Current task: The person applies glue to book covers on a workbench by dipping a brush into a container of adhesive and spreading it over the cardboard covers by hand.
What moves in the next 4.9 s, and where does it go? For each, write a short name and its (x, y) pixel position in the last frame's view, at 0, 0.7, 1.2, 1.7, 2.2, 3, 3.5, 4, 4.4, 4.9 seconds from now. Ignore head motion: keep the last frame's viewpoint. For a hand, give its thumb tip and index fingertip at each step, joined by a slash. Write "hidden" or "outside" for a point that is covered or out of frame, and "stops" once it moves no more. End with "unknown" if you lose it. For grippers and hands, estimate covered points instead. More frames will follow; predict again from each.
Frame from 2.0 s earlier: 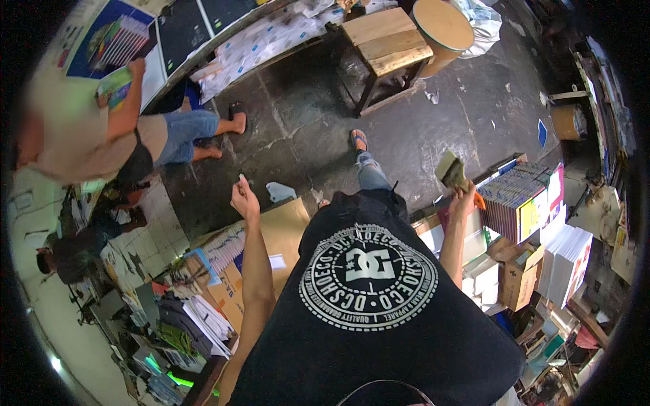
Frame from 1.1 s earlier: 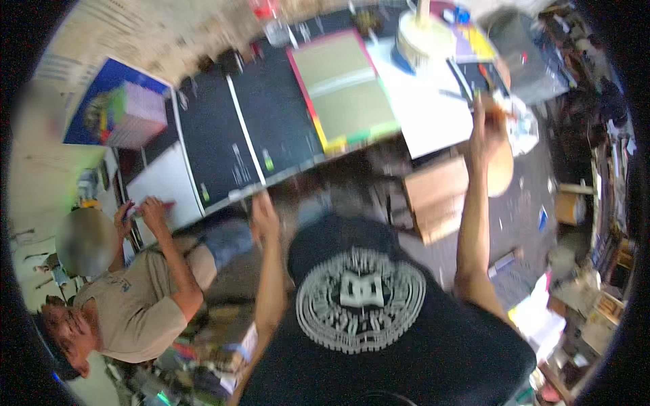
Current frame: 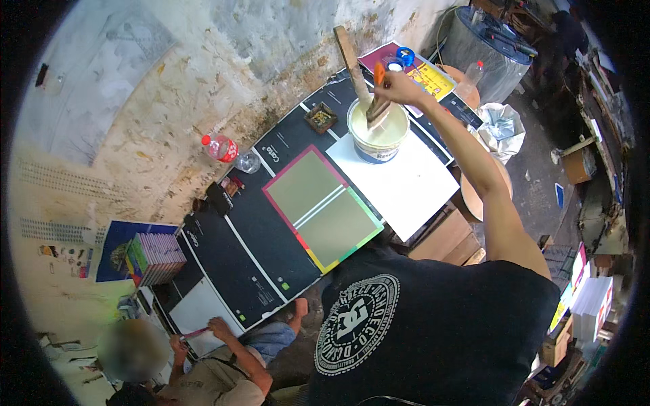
wide brush with orange-tipped handle: (379, 97) (373, 111) (335, 112) (360, 159) (382, 192) (392, 182) (307, 177) (299, 136) (302, 150) (355, 164)
left hand: (235, 323)/(241, 315) (228, 333)/(232, 323) (306, 252)/(287, 242) (337, 261)/(310, 229) stops
right hand: (373, 90)/(380, 88) (358, 107)/(367, 109) (331, 119)/(319, 99) (350, 156)/(361, 156) (366, 194)/(377, 197) (376, 185)/(389, 184) (308, 176)/(298, 169) (293, 147)/(295, 139) (296, 158)/(303, 151) (348, 164)/(355, 160)

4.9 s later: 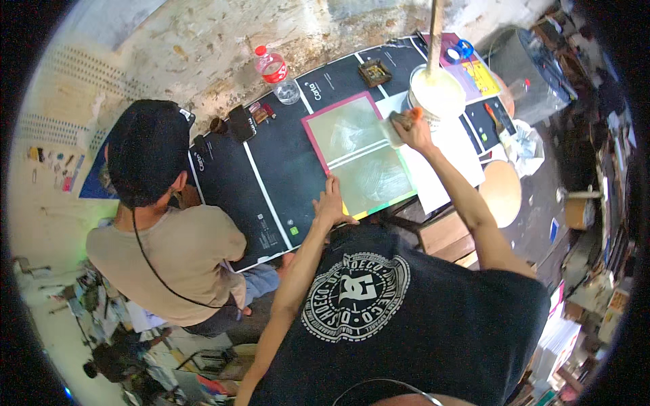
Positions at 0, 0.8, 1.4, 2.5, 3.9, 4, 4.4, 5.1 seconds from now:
wide brush with orange-tipped handle: (401, 124) (403, 184) (436, 154) (352, 75) (304, 104) (302, 93) (335, 92) (384, 100)
right hand: (395, 122)/(402, 120) (393, 177)/(398, 177) (422, 152)/(426, 157) (348, 87)/(349, 83) (311, 110)/(309, 108) (315, 111)/(310, 109) (334, 104)/(329, 99) (368, 114)/(375, 110)

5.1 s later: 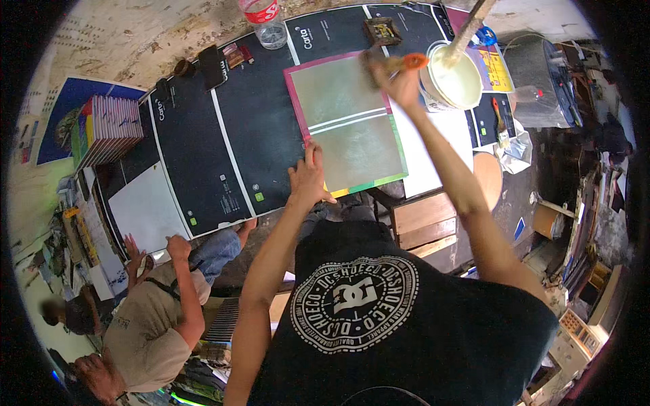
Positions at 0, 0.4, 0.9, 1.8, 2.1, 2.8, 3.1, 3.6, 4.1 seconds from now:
wide brush with orange-tipped handle: (391, 66) (389, 150) (342, 146) (266, 157) (307, 185) (321, 201) (324, 186) (323, 226) (343, 229)
left hand: (331, 201)/(319, 147) (334, 196)/(318, 142) (356, 54)/(347, 60) (363, 49)/(334, 75) (362, 52)/(335, 75) (364, 67)/(338, 84) (363, 71)/(338, 90) (360, 77)/(337, 95) (364, 81)/(340, 98)
right hand: (368, 77)/(376, 74) (388, 143)/(392, 145) (342, 147)/(334, 133) (282, 149)/(270, 140) (311, 177)/(300, 163) (326, 200)/(315, 189) (329, 192)/(317, 178) (324, 221)/(308, 209) (344, 230)/(332, 219)

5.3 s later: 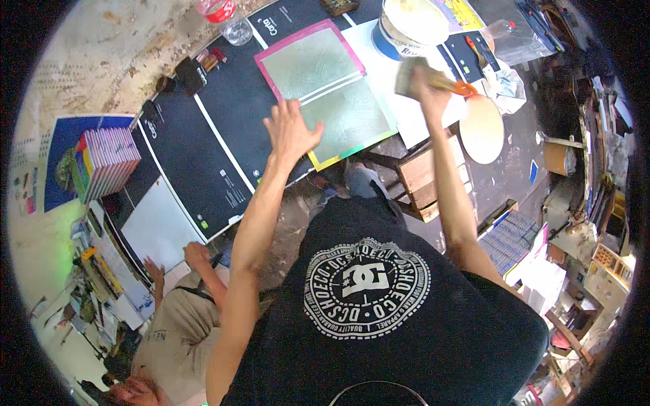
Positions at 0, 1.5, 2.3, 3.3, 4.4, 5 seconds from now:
wide brush with orange-tipped handle: (432, 81) (409, 17) (437, 5) (385, 44) (427, 103) (336, 50)
cardboard book cover with colored edges: (328, 91) (223, 181) (212, 165) (155, 222) stops
left hand: (321, 128)/(297, 109) (192, 185)/(197, 185) (249, 167)/(238, 160) (337, 160)/(299, 122) (338, 160)/(302, 120) (332, 161)/(300, 122)
right hand: (412, 73)/(419, 76) (406, 15)/(413, 12) outside/(437, 2) (366, 42)/(375, 47) (404, 103)/(407, 113) (334, 62)/(336, 52)

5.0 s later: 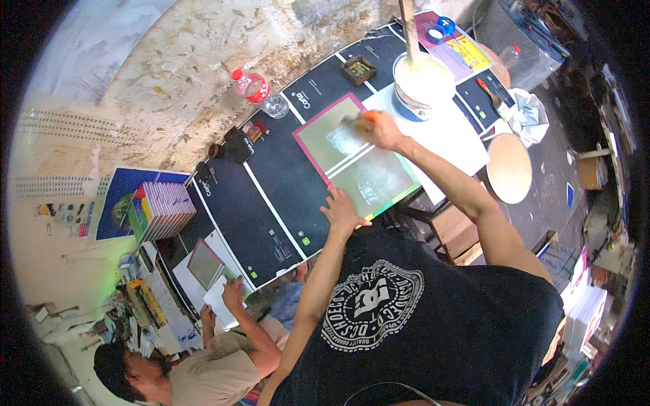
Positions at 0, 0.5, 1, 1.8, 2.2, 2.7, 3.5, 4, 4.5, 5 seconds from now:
wide brush with orange-tipped handle: (362, 123) (338, 89) (356, 127) (434, 157) (443, 164) (362, 110) (301, 106) (329, 103) (354, 110) (410, 115)
left hand: (367, 223)/(338, 190) (357, 218)/(338, 195) (359, 223)/(339, 196) (366, 226)/(338, 196) (366, 226)/(338, 196) (369, 224)/(343, 195) (364, 216)/(350, 194) (368, 216)/(349, 194) (364, 220)/(342, 194) (364, 220)/(340, 191)
right hand: (360, 134)/(361, 125) (329, 101)/(333, 93) (356, 122)/(361, 116) (412, 157)/(414, 162) (426, 166)/(428, 168) (364, 114)/(364, 107) (309, 117)/(303, 113) (333, 106)/(329, 101) (351, 111)/(357, 108) (391, 118)/(400, 130)

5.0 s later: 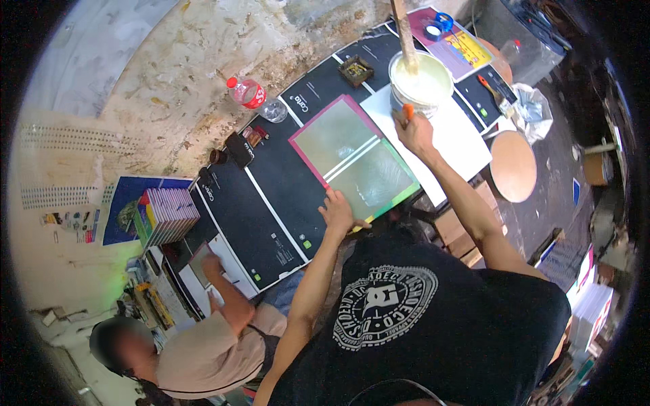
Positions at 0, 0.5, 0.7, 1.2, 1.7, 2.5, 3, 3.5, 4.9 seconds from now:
wide brush with orange-tipped handle: (405, 116) (405, 135) (387, 165) (467, 185) (292, 190) (303, 157) (293, 196) (339, 171) (346, 236)
left hand: (362, 223)/(337, 195) (350, 198)/(340, 191) (349, 201)/(338, 192) (362, 210)/(337, 195) (333, 103)/(339, 110) (352, 99)/(346, 106) (346, 104)/(342, 106) (343, 104)/(340, 109) (343, 106)/(334, 107)
right hand: (386, 119)/(396, 131) (391, 133)/(398, 143) (379, 163)/(390, 173) (453, 178)/(454, 184) (302, 192)/(293, 184) (300, 163)/(297, 158) (303, 188)/(294, 182) (337, 171)/(327, 159) (354, 238)/(341, 231)

